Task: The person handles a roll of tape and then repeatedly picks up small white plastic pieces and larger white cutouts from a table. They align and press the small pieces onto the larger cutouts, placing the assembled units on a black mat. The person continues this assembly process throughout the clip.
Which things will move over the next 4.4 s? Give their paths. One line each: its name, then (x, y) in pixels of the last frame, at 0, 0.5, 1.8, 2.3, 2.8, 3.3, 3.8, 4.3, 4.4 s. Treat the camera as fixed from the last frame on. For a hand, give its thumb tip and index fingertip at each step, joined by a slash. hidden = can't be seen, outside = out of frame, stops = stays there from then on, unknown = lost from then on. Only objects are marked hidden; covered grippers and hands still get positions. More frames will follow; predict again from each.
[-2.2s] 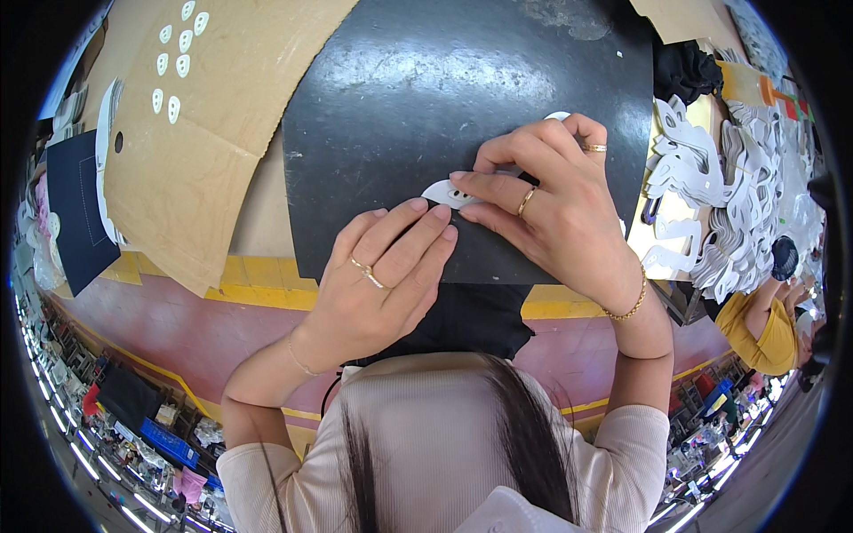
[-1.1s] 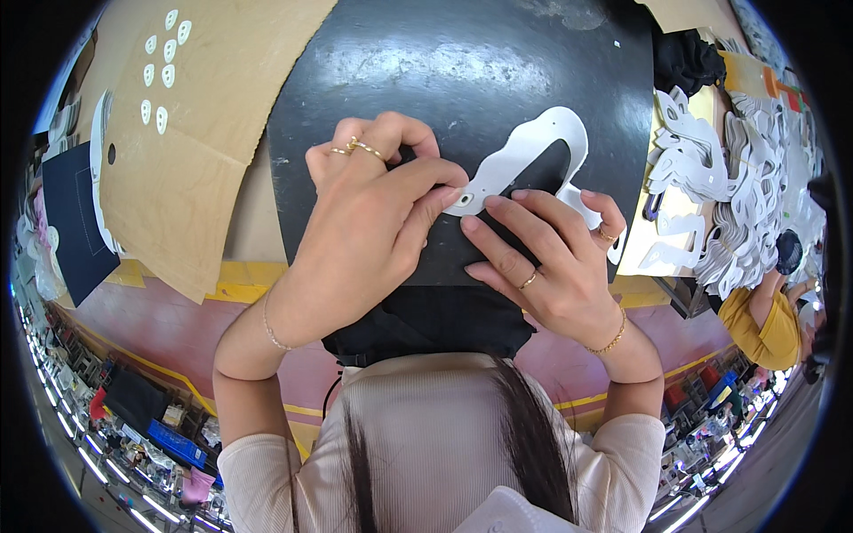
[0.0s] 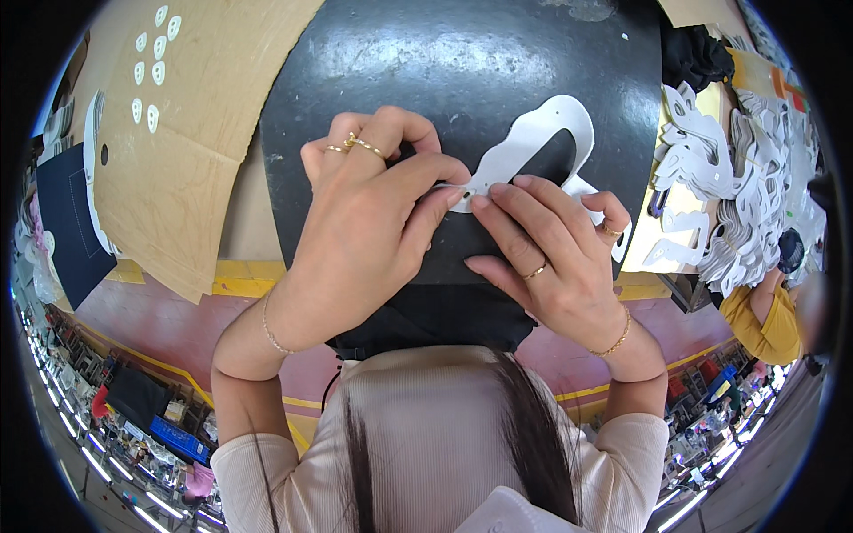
white U-shaped wavy cutout: (533, 128) (532, 129) (535, 129) (533, 130) (532, 128) (530, 123) (527, 121) (590, 155) (560, 158)
small white two-hole plastic piece: (465, 196) (458, 191) (457, 191) (464, 194) (467, 195) (463, 194) (459, 193) (454, 191) (448, 184)
left hand: (438, 195)/(452, 178) (425, 278)/(440, 250) (451, 275)/(455, 251) (436, 220)/(445, 179) (437, 221)/(447, 197) (433, 223)/(446, 193) (434, 255)/(471, 208) (415, 103)/(427, 50) outside
right hand: (482, 260)/(481, 203) (479, 261)/(477, 202) (484, 253)/(473, 188) (489, 252)/(484, 200) (481, 249)/(478, 198) (479, 244)/(474, 193) (578, 242)/(554, 198) (571, 215)/(596, 219) (554, 222)/(571, 223)

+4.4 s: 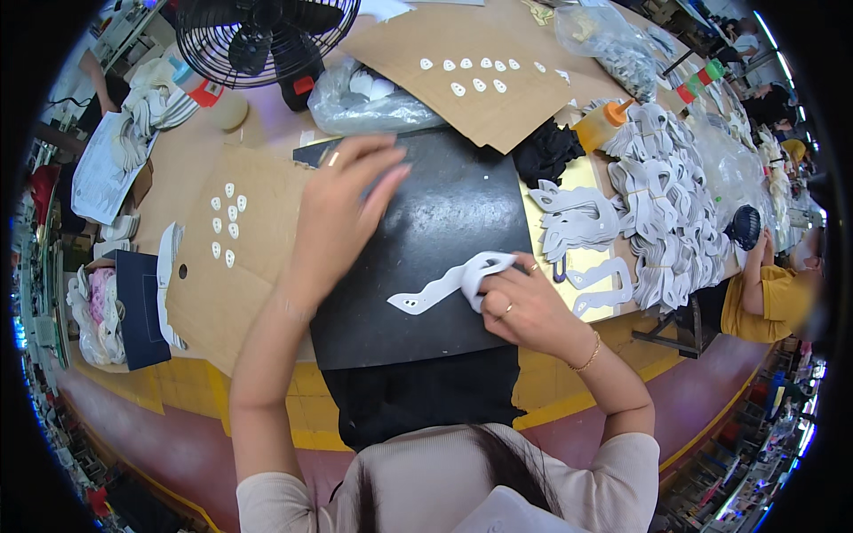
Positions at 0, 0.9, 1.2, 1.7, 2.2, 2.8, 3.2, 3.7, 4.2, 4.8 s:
white U-shaped wavy cutout: (473, 269) (455, 275) (454, 275) (460, 275) (465, 283) (466, 292) (465, 293) (464, 300) stops
small white two-hole plastic piece: (457, 88) (453, 94) (434, 86) (424, 207) (415, 332) (421, 338) stops
left hand: (396, 175)/(397, 154) (448, 100)/(433, 96) (443, 87)/(435, 82) (384, 319)/(385, 306) (407, 361)/(405, 328) (402, 371)/(397, 338) (413, 384)/(410, 358) (404, 354)/(397, 346) stops
right hand: (485, 312)/(490, 306) (467, 336)/(472, 322) (458, 336)/(469, 319) (446, 332)/(441, 311) (460, 367)/(458, 359) (446, 370)/(446, 365) (446, 369)/(444, 360) (442, 345)/(442, 337) stops

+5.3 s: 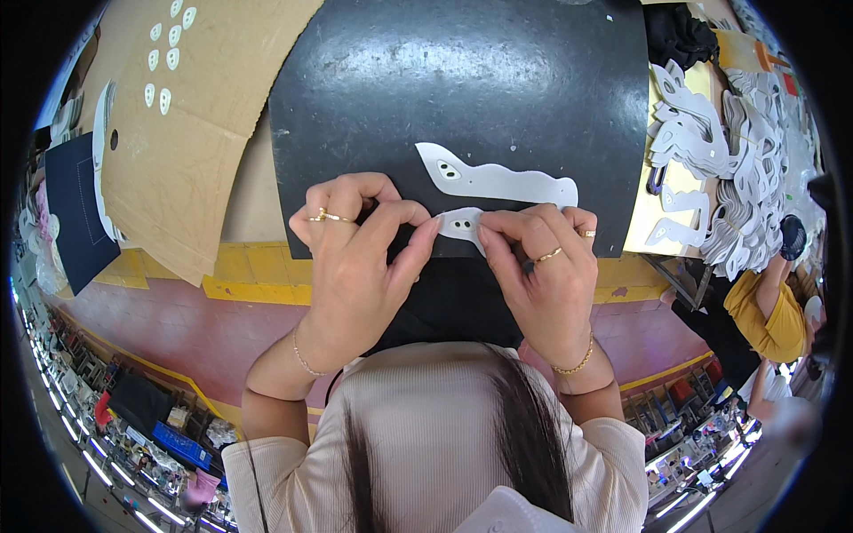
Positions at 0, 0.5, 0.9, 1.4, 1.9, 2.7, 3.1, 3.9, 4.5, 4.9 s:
white U-shaped wavy cutout: (530, 185) (530, 183) (531, 184) (529, 184) (532, 182) (531, 184) (533, 188) (535, 188) (532, 187) (551, 228)
left hand: (428, 232)/(418, 220) (434, 236)/(423, 215) (436, 244)/(441, 222) (439, 240)/(436, 219) (439, 259)/(445, 224) (429, 273)/(449, 228) (441, 242)/(452, 202) (432, 251)/(442, 232) (414, 261)/(428, 212) (387, 238)/(406, 205)
right hand: (482, 234)/(488, 224) (482, 234)/(487, 222) (481, 234)/(485, 217) (480, 241)/(486, 223) (479, 244)/(483, 227) (509, 259)/(482, 217) (500, 256)/(490, 217) (490, 268)/(492, 223) (541, 229)/(576, 175) (560, 224)/(575, 202)

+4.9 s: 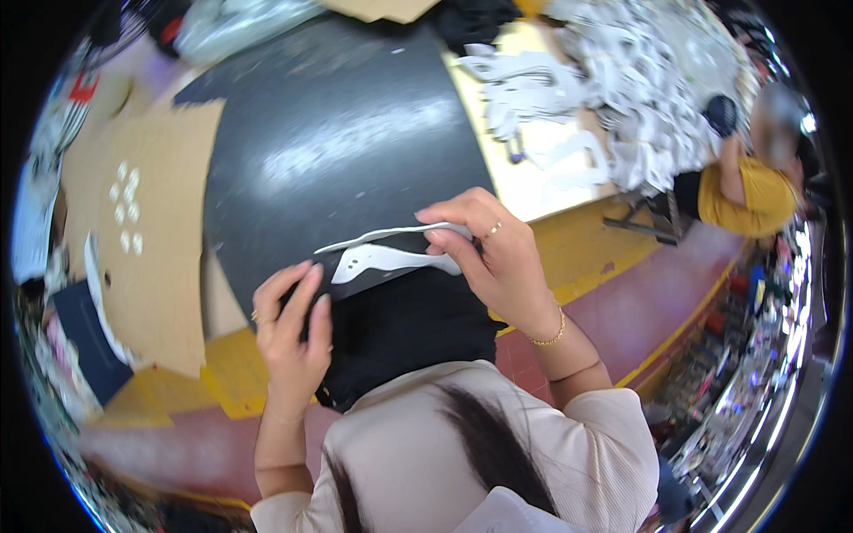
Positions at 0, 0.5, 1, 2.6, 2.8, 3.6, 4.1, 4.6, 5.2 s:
white U-shaped wavy cutout: (420, 240) (579, 149) stops
white U-shaped wavy cutout: hidden hidden (506, 77) (446, 207) (420, 278) (375, 285) (377, 280) (375, 282) (403, 196)
small white two-hole plastic piece: (133, 177) (133, 177) (133, 177) (246, 196) (337, 221) (309, 202) (341, 222) (331, 217) (331, 217)
left hand: (319, 299)/(317, 269) (316, 289)/(308, 256) (265, 262)/(256, 228) (220, 215)/(215, 198) (328, 254)/(333, 226) (318, 249)/(307, 207) (325, 254)/(335, 217) (320, 245)/(327, 203) (326, 236)/(318, 225)
right hand: (435, 233)/(433, 211) (593, 141)/(601, 122) (515, 82)/(508, 59) (420, 181)/(417, 171) (433, 287)/(426, 280) (392, 285)/(392, 277) (395, 280)/(398, 270) (391, 278)/(392, 270) (375, 204)/(378, 194)

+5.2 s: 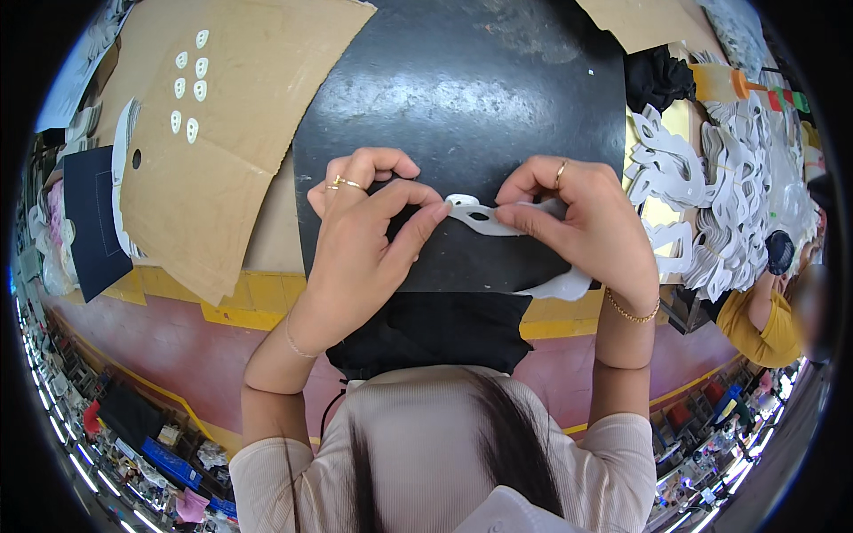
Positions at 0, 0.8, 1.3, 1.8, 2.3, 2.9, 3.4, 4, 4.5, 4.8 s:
white U-shaped wavy cutout: (536, 216) (502, 218) (513, 228) (528, 233) (532, 214) (528, 209) (530, 203) (524, 217) (520, 201) (527, 194)
left hand: (436, 217)/(430, 201) (417, 224)/(410, 202) (428, 229)/(421, 217) (428, 228)/(427, 205) (437, 215)/(441, 197) (434, 218)/(439, 199) (435, 215)/(440, 199) (434, 216)/(440, 198) (439, 227)/(442, 197) (441, 230)/(442, 196)
right hand: (504, 209)/(510, 199) (477, 223)/(478, 213) (485, 234)/(485, 217) (506, 240)/(504, 218) (503, 225)/(503, 205) (505, 219)/(505, 198) (507, 215)/(504, 194) (503, 214)/(500, 197) (508, 228)/(495, 210) (492, 229)/(490, 205)

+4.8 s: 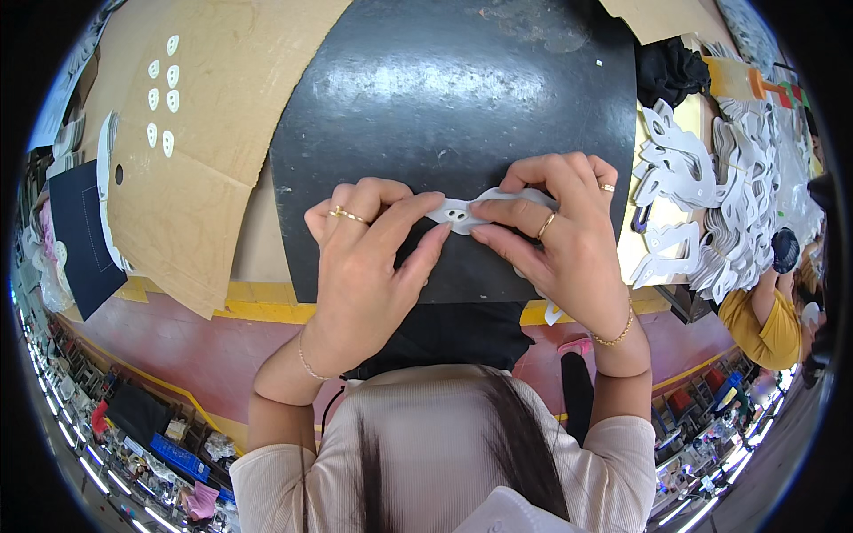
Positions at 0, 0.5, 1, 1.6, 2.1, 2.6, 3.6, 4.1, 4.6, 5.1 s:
white U-shaped wavy cutout: (528, 197) (502, 211) (505, 208) (513, 187) (523, 180) (499, 199) (502, 186) (532, 179) (541, 167) (541, 164)
left hand: (435, 236)/(436, 200) (433, 245)/(441, 211) (437, 272)/(451, 233) (432, 269)/(448, 233) (423, 270)/(455, 228) (432, 272)/(454, 228) (432, 229)/(440, 212) (435, 229)/(442, 212) (428, 233)/(445, 208) (436, 239)/(458, 213)
right hand: (491, 234)/(487, 210) (483, 228)/(488, 204) (511, 246)/(497, 221) (492, 220)/(493, 202) (491, 221)/(491, 209) (506, 232)/(483, 217) (502, 239)/(480, 213) (499, 250)/(495, 224) (497, 261)/(485, 219) (495, 266)/(482, 226)

